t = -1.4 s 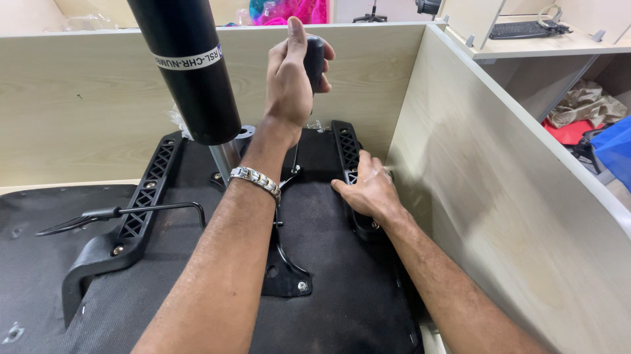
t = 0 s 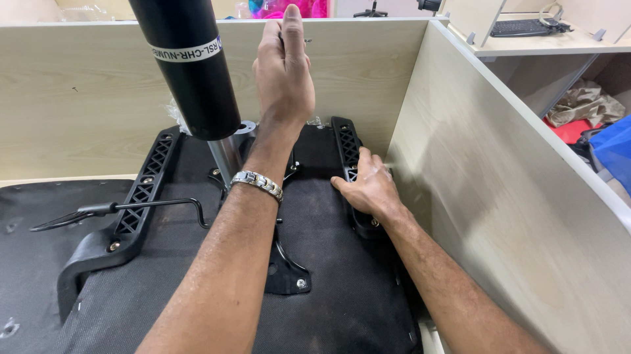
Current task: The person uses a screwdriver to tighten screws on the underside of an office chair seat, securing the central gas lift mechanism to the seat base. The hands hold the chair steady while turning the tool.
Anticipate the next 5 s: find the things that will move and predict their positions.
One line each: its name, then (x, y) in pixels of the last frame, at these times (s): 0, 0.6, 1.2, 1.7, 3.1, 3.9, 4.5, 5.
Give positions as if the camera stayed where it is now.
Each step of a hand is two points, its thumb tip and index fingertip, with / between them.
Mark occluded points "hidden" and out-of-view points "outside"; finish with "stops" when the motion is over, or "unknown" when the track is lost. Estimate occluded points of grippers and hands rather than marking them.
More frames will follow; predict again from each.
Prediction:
black-handled screwdriver: (283, 41) (316, 93) (305, 38) (316, 103) (335, 72) (329, 76) (238, 123) (305, 264)
left hand: (291, 16)/(300, 53) (339, 11)/(332, 63) (325, 13)/(323, 65) (352, 18)/(329, 47) (382, 64)/(347, 73) (357, 59)/(351, 81) (193, 118)/(259, 132) (144, 273)/(166, 267)
right hand: (334, 180)/(366, 148) (334, 180)/(367, 147) (336, 179)/(367, 149) (336, 179)/(367, 148) (336, 181)/(367, 147) (334, 182)/(364, 151) (274, 206)/(277, 180) (320, 285)/(326, 281)

